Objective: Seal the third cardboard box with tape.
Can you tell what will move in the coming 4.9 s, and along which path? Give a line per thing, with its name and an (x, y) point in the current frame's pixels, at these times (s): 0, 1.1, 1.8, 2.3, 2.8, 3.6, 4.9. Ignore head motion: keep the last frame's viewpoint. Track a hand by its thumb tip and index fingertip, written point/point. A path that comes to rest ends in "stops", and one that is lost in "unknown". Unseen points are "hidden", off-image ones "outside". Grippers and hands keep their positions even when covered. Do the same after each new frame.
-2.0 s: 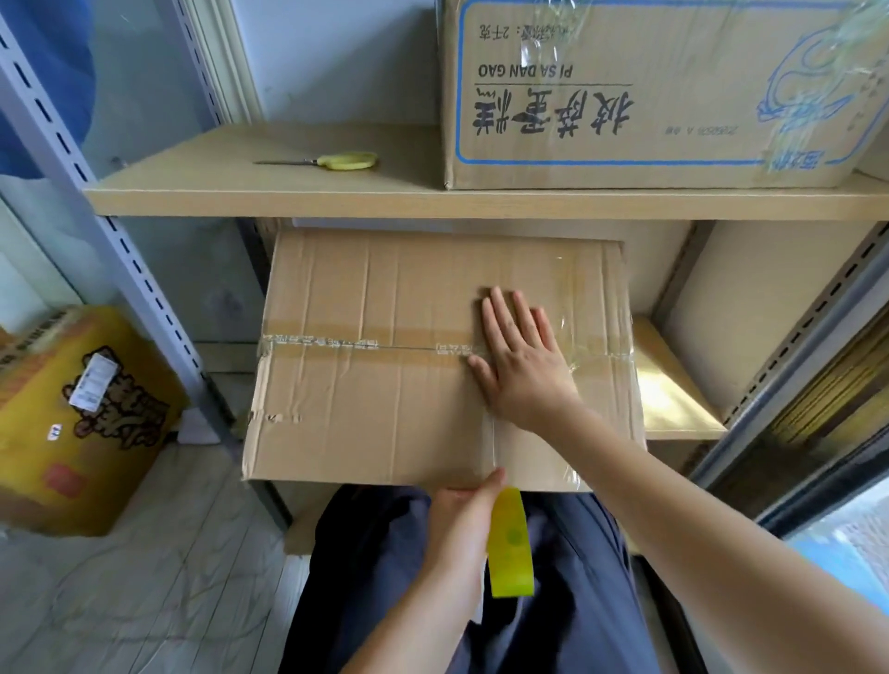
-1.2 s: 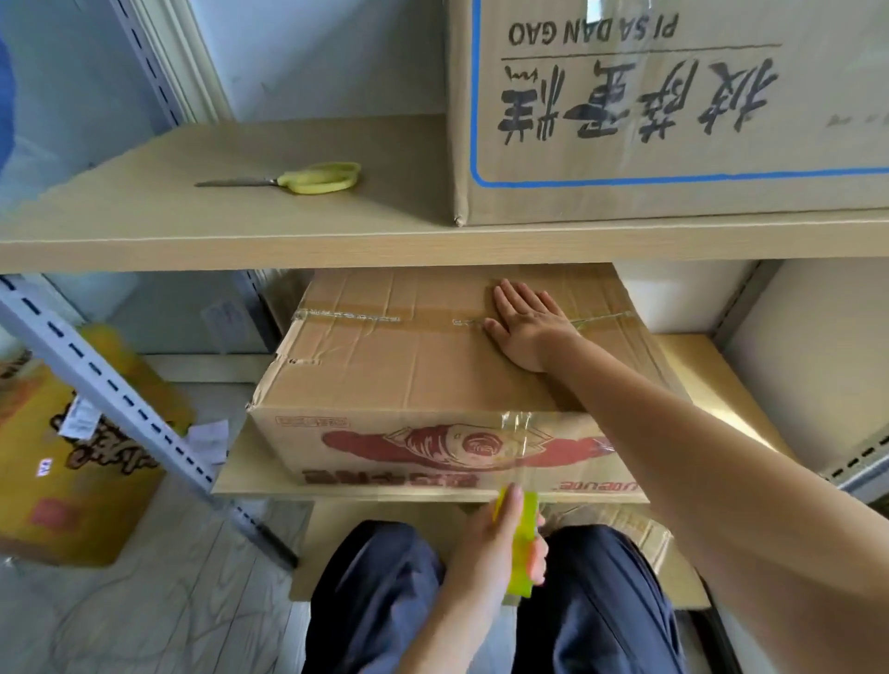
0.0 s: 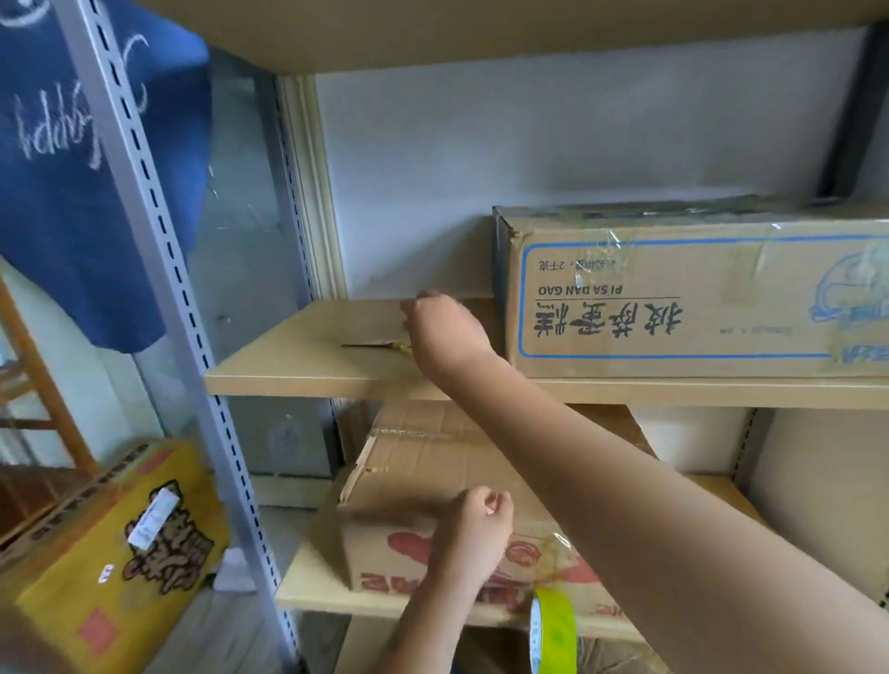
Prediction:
cardboard box with red print: (479, 500) (479, 500) (479, 500) (479, 500) (479, 500) (479, 500) (547, 507)
yellow-green tape roll: (553, 632) (555, 642) outside (386, 517) (346, 491) (346, 434) (339, 439)
yellow-handled scissors: (393, 345) (667, 620) (596, 601) (421, 335) (412, 343) stops
left hand: (506, 489)/(507, 512) (567, 614)/(559, 596) (536, 648)/(534, 636) (401, 478)/(404, 463) (358, 464)/(362, 432) (318, 416)/(305, 436) (494, 491)/(490, 463)
right hand: (429, 332)/(416, 330) (685, 645)/(669, 638) (598, 610)/(602, 595) (431, 316)/(450, 332) (341, 424)/(350, 422) (370, 364)/(356, 336) (581, 600)/(578, 522)

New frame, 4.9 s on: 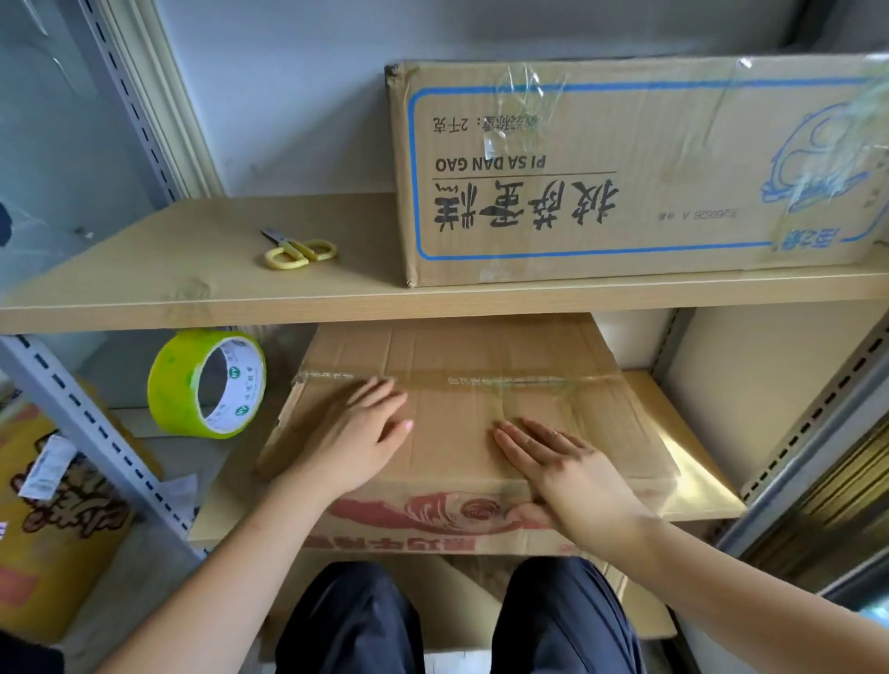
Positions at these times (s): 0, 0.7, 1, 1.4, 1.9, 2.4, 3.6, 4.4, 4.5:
cardboard box with red print: (465, 431) (530, 492) (535, 484) (530, 496) (450, 480) (463, 497) (508, 567) (492, 410) (486, 412)
left hand: (414, 414)/(411, 384) (476, 392)/(426, 396) (486, 390)/(436, 371) (490, 402)/(439, 377) (501, 597)/(469, 489) (414, 629)/(350, 577) (297, 424)/(282, 419) (357, 382)/(355, 389) (353, 384)/(344, 388)
right hand: (501, 514)/(503, 436) (699, 471)/(701, 434) (633, 430)/(653, 456) (644, 427)/(661, 450) (608, 409)/(693, 379) (628, 407)/(653, 395) (722, 416)/(711, 451) (615, 376)/(634, 396) (619, 377)/(641, 391)

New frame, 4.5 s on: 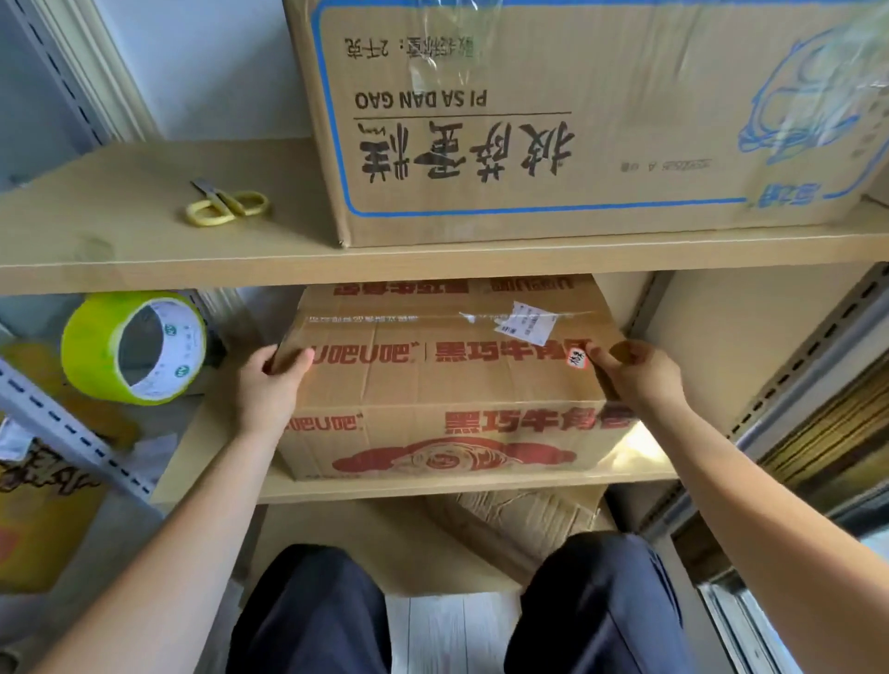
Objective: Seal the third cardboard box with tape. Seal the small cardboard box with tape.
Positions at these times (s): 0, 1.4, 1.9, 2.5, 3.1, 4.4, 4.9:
small open cardboard box: (517, 525) (498, 545) (448, 558) (462, 568) (458, 573) (450, 576) (448, 588)
left hand: (310, 351)/(303, 354) (410, 570)/(382, 559) (344, 563)/(325, 541) (410, 626)/(416, 611) (443, 606)/(435, 608) (441, 620)/(431, 607) (434, 587)/(431, 553)
right hand: (588, 343)/(611, 356) (502, 564)/(492, 508) (429, 586)/(438, 578) (443, 607)/(442, 583) (462, 596)/(448, 591) (439, 623)/(444, 605) (434, 593)/(431, 561)

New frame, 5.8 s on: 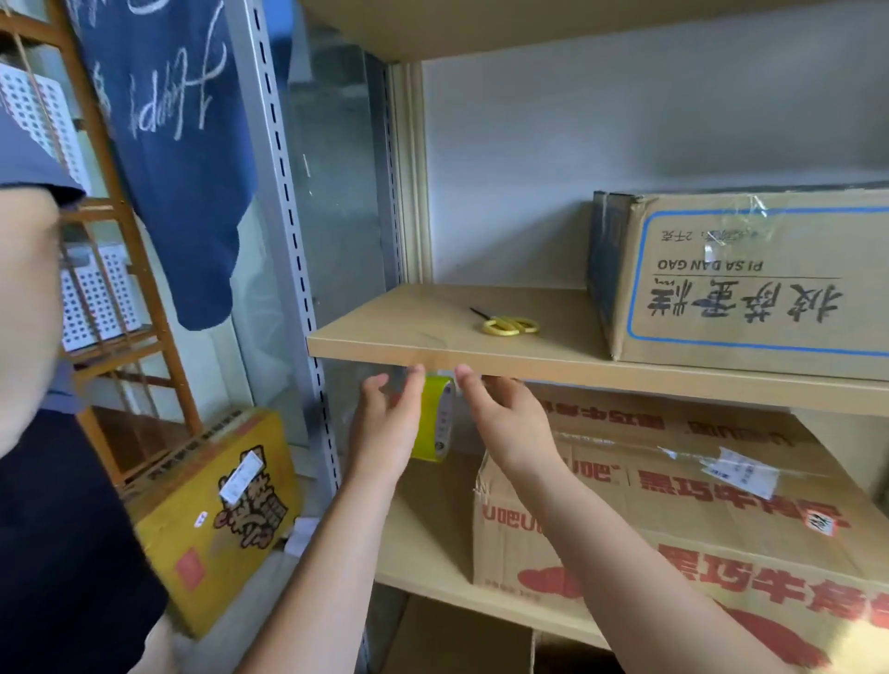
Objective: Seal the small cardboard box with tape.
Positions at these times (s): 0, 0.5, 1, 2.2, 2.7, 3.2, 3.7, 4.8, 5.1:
yellow-green tape roll: (432, 418) (412, 424) (597, 626) outside outside outside outside outside outside
small open cardboard box: (576, 656) (576, 656) (576, 656) outside outside outside outside outside outside
left hand: (418, 359)/(403, 377) (426, 361)/(433, 391) (555, 559)/(571, 567) outside outside outside outside outside outside
right hand: (461, 362)/(468, 383) (421, 354)/(422, 377) (596, 507)/(558, 509) outside outside outside outside outside outside

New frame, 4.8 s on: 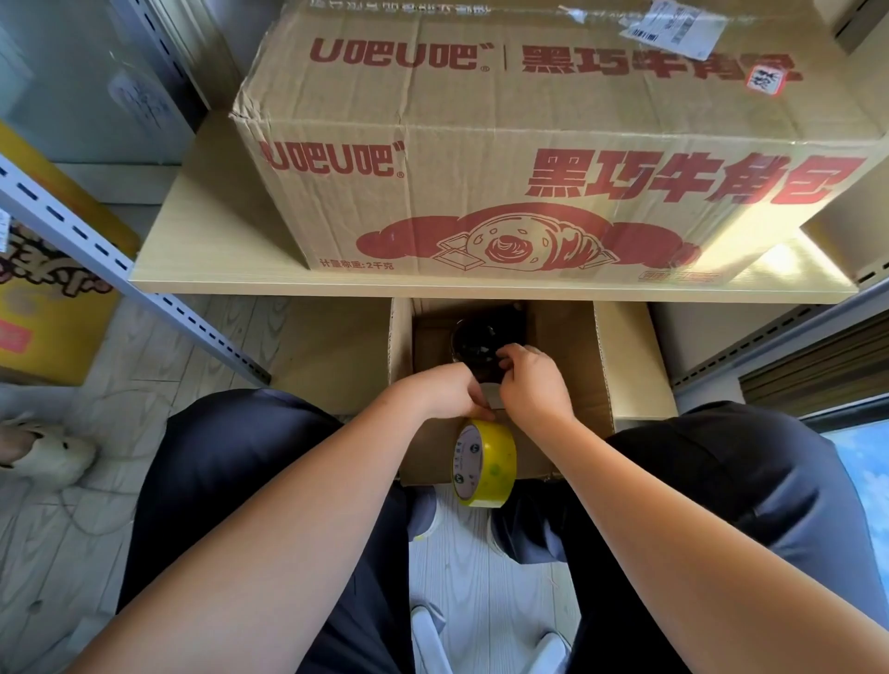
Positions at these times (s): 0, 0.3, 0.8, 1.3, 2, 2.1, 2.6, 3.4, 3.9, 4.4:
yellow-green tape roll: (485, 463) (494, 429) (490, 492) (481, 495) (477, 491) (478, 492) (476, 481) hidden hidden (485, 522)
yellow-handled scissors: outside outside outside outside outside outside outside outside outside (410, 309)
left hand: (497, 415)/(487, 421) (477, 378)/(478, 394) (492, 383)/(490, 389) (492, 381)/(490, 383) (508, 364)/(474, 392) (510, 363)/(476, 392) (510, 356)/(477, 385) (477, 91)/(482, 152) unknown
right hand: (513, 369)/(501, 348) (484, 374)/(480, 420) (476, 440)/(474, 473) (468, 434)/(461, 482) (484, 415)/(460, 467) (468, 419)/(464, 465) (458, 425)/(456, 456) (484, 143)/(457, 191) outside (420, 342)/(447, 343)

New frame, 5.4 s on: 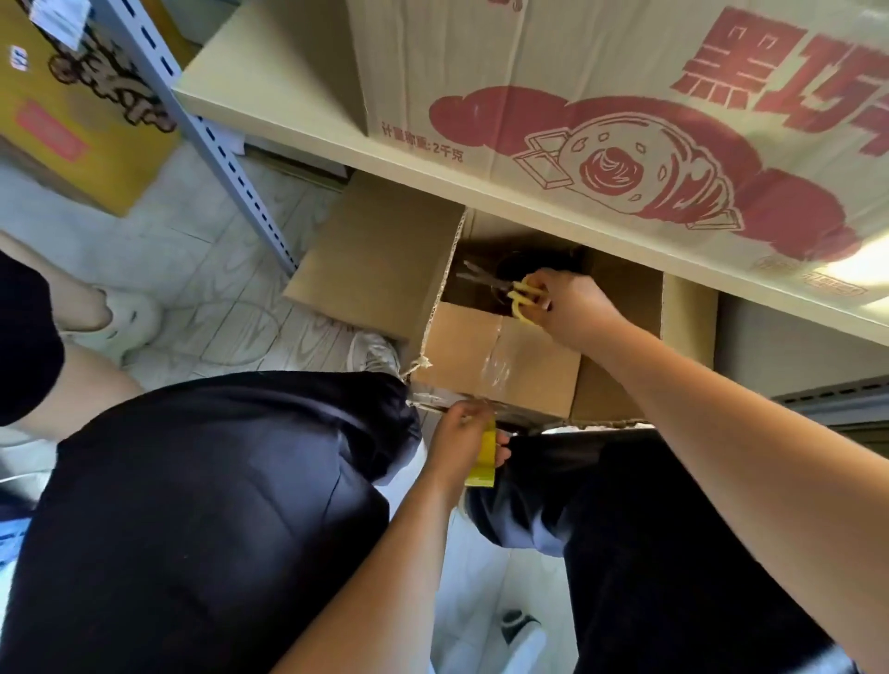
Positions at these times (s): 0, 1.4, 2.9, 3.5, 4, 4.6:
yellow-green tape roll: (481, 452) (471, 464) outside (798, 400) (752, 409) (848, 417)
yellow-handled scissors: (514, 290) (511, 425) outside outside stops
left hand: (490, 410)/(490, 414) (481, 424)/(492, 425) outside (853, 359)/(833, 335) (771, 363)/(774, 360) outside
right hand: (521, 310)/(527, 283) (496, 431)/(527, 449) outside outside outside outside

